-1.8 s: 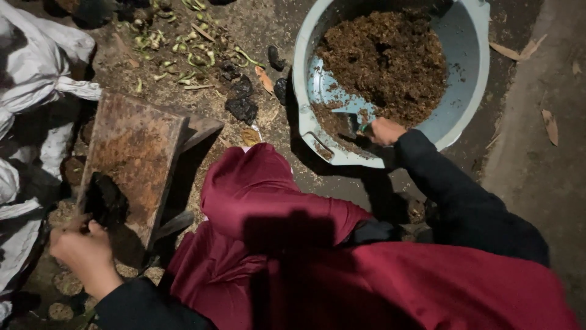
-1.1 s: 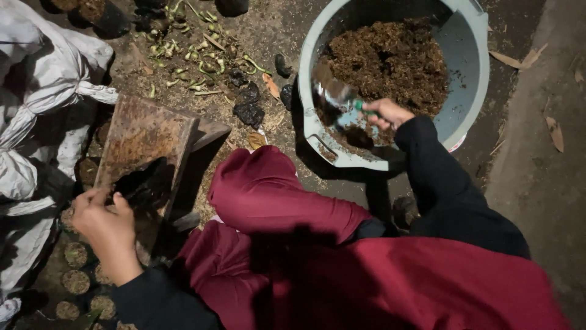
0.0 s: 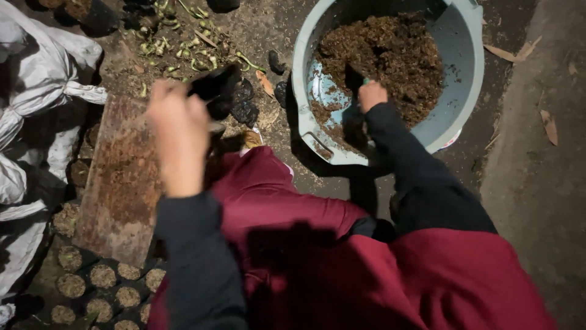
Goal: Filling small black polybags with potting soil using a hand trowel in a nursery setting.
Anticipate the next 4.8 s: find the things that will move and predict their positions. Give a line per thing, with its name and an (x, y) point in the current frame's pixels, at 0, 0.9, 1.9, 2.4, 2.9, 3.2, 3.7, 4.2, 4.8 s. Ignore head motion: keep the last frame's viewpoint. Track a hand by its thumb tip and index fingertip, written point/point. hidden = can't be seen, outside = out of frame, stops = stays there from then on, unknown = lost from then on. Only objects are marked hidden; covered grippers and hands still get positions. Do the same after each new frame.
hand trowel with green handle: (358, 80) (364, 104) (346, 129) (369, 140) (412, 140) (396, 133) (381, 116) (392, 121) (367, 134)
small black polybag: (214, 89) (276, 88) (329, 76) (345, 98) (351, 108) (352, 118) (353, 111) (340, 96) (339, 97)
left hand: (194, 104)/(190, 94) (252, 91)/(252, 94) (309, 66)/(310, 65) (330, 82)/(333, 81) (334, 99)/(339, 96) (347, 108)/(351, 108) (346, 111)/(348, 103) (329, 100)/(331, 92) (323, 102)/(327, 95)
right hand: (368, 93)/(370, 89) (386, 117)/(388, 113) (366, 145)/(366, 147) (389, 146)/(385, 149) (442, 157)/(434, 159) (422, 145)/(425, 160) (404, 143)/(407, 126) (420, 129)/(425, 132) (389, 143)/(395, 140)

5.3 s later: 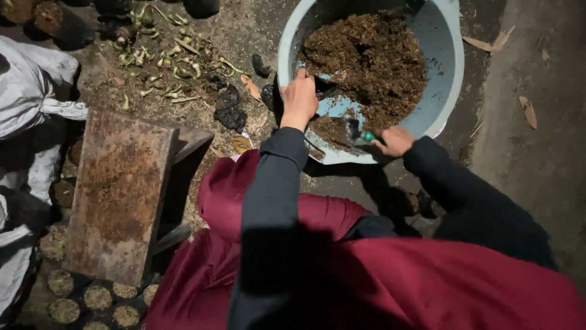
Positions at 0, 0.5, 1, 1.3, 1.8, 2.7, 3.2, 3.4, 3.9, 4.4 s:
hand trowel with green handle: (353, 133) (354, 135) (365, 137) (388, 128) (375, 114) (385, 121) (379, 129) (397, 120) (371, 134) (352, 137)
small black polybag: (322, 89) (323, 86) (324, 88) (329, 94) (340, 108) (326, 89) (329, 83) (328, 81) (327, 77) (328, 73)
left hand: (308, 94)/(309, 84) (308, 91)/(308, 80) (308, 91)/(310, 82) (312, 96)/(317, 85) (330, 106)/(338, 91) (320, 95)/(315, 76) (319, 91)/(318, 69) (318, 91)/(316, 69) (319, 87)/(317, 64) (316, 82)/(316, 59)
right hand: (370, 143)/(383, 143) (377, 158)/(378, 146) (387, 143)/(386, 144) (413, 141)/(409, 140) (398, 120)/(411, 135) (410, 123)/(413, 124) (400, 129)/(403, 131) (411, 123)/(414, 126) (394, 138)/(396, 133) (374, 149)/(378, 150)

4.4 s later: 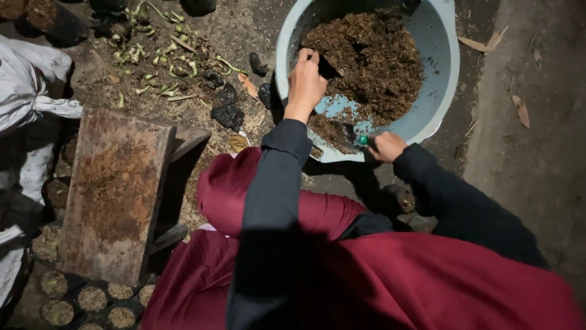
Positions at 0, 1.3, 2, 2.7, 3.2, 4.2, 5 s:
hand trowel with green handle: (351, 135) (385, 111) (361, 92) (343, 96) (339, 125) (352, 131) (376, 108)
small black polybag: (327, 70) (331, 91) (328, 87) (324, 60) (319, 63) (326, 62) (329, 88)
left hand: (315, 78)/(315, 56) (322, 98)/(326, 80) (324, 95)/(321, 82) (317, 69)/(307, 45) (314, 70)/(301, 48) (319, 71)/(311, 50) (326, 99)/(323, 80)
right hand: (372, 146)/(376, 148) (410, 121)/(407, 119) (385, 115)/(389, 105) (360, 104)/(362, 100) (359, 135)/(360, 136) (372, 140)/(369, 136) (400, 116)/(396, 114)

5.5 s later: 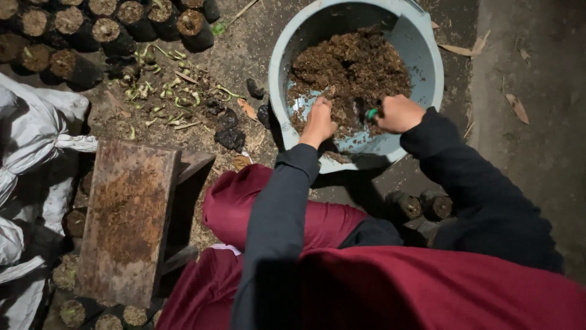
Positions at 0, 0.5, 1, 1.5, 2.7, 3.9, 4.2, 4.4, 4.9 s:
hand trowel with green handle: (361, 112) (370, 98) (383, 132) (370, 128) (81, 261) (23, 267) (17, 281) (20, 278) (22, 277)
small black polybag: (335, 117) (329, 103) (305, 99) (260, 111) (42, 321) (32, 310) (29, 316) stops
left hand: (332, 122)/(330, 105) (331, 109)/(318, 91) (312, 103)/(298, 84) (271, 102)/(258, 83) (85, 256)/(62, 252) (84, 248)/(53, 246) (78, 250)/(49, 250) (72, 254)/(48, 255) (79, 246)/(65, 241)
right hand: (378, 116)/(389, 121) (397, 118)/(401, 110) (407, 157)/(407, 146) (387, 149)/(392, 142) (108, 235)/(89, 242) outside/(1, 265) outside/(10, 276) outside/(18, 275) outside/(16, 273)

